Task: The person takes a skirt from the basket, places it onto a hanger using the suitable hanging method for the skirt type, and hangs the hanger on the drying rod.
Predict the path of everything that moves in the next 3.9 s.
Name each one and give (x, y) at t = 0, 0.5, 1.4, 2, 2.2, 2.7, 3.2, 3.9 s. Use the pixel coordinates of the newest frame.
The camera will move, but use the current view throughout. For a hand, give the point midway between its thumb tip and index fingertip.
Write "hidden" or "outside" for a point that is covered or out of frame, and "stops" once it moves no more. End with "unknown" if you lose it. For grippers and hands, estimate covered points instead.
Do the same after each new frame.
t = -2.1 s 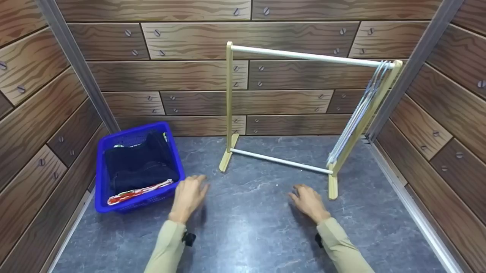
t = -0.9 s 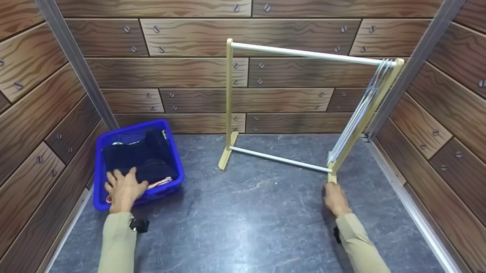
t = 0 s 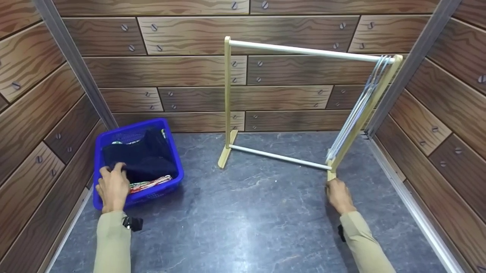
dark blue denim skirt: (141, 159) (136, 149) (150, 139) (192, 140) (203, 144) (199, 157) (206, 164) (226, 178)
left hand: (135, 170) (124, 159) (141, 135) (198, 136) (212, 139) (244, 157) (253, 169) (268, 175)
right hand: (332, 190) (331, 191) (325, 190) (297, 185) (289, 183) (277, 174) (273, 166) (275, 176)

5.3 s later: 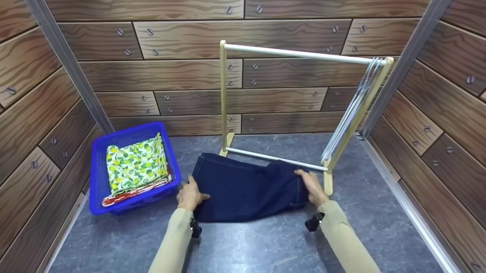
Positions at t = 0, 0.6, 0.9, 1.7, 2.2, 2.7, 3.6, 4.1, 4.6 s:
dark blue denim skirt: (248, 188) (254, 189) (255, 190) (258, 188) (261, 189) (262, 182) stops
left hand: (208, 188) (214, 184) (214, 175) (215, 183) (215, 193) (212, 173) (232, 189) (227, 201) (229, 199)
right hand: (300, 176) (307, 166) (308, 170) (316, 168) (309, 168) (320, 155) (328, 161) (321, 171) (322, 171)

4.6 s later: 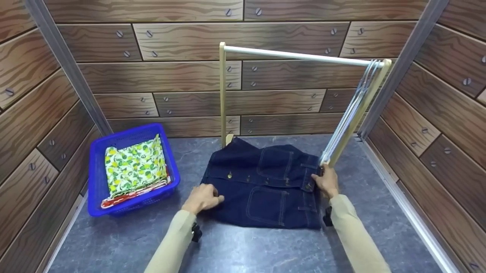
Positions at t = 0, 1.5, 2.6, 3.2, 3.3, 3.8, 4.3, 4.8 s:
light blue wire hanger: hidden hidden (348, 120) (349, 114) (348, 114) (351, 115) (342, 110) (323, 118)
left hand: (228, 200) (250, 209) stops
right hand: (321, 172) (344, 147) (340, 120) (351, 122) (353, 120) (350, 120) (346, 112) (337, 120)

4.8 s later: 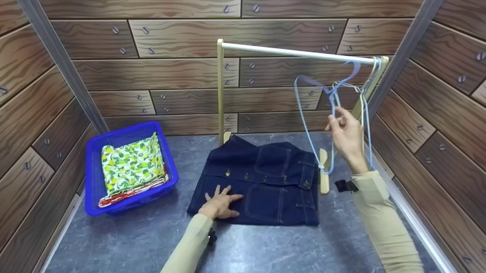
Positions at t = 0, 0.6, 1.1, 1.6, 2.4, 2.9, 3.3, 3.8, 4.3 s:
light blue wire hanger: (321, 115) (308, 128) (309, 130) (312, 133) (312, 147) (313, 154) (314, 156) (311, 157) (318, 165)
right hand: (335, 117) (322, 132) (319, 136) (315, 139) (317, 145) (318, 149) (320, 151) (325, 153) (330, 157)

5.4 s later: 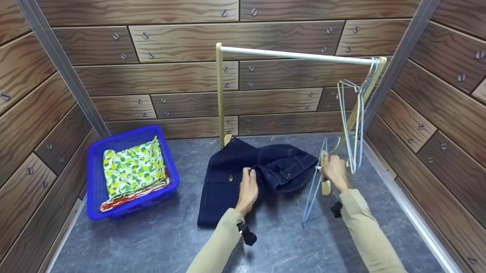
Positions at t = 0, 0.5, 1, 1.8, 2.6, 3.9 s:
dark blue denim skirt: (245, 174) (250, 179) (244, 175) (245, 178) (255, 184) (256, 185)
light blue wire hanger: (317, 176) (316, 177) (318, 175) (310, 174) (307, 171) (289, 178)
left hand: (262, 173) (288, 201) (272, 170) (275, 173) (304, 209) (299, 194)
right hand: (328, 163) (328, 164) (332, 166) (323, 163) (312, 162) (309, 185)

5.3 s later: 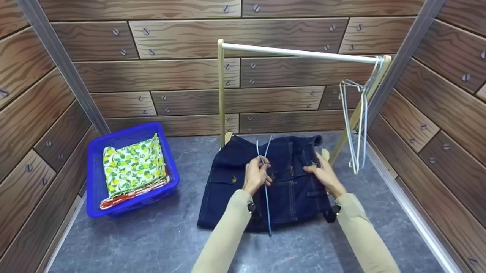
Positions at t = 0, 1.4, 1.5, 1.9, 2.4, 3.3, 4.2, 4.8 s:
light blue wire hanger: (266, 178) (262, 178) (262, 178) (263, 169) (269, 153) (272, 143) stops
left hand: (274, 168) (272, 166) (273, 166) (276, 156) (281, 140) (284, 126) (285, 121) (283, 119)
right hand: (311, 161) (320, 184) (320, 184) (310, 188) (299, 185) (282, 176) (284, 176) (280, 173)

